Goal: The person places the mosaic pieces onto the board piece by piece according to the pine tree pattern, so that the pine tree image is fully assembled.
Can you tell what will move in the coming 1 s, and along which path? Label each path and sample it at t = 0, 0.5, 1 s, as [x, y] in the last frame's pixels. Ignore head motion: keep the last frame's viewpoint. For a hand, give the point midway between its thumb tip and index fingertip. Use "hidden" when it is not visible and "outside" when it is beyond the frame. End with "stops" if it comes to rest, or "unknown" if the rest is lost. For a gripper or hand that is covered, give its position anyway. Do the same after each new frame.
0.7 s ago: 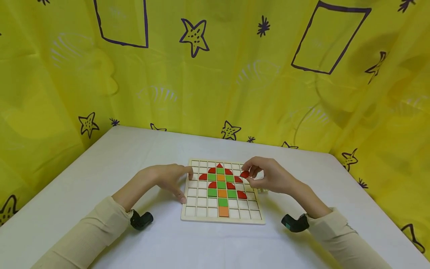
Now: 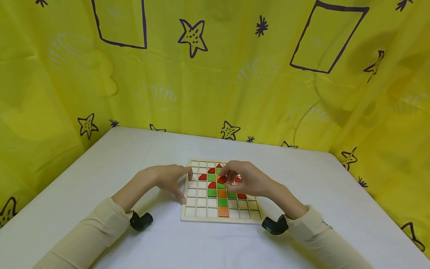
red quarter-circle mosaic piece: [222, 180] [208, 186] hidden
right hand: [226, 184] [212, 190] unknown

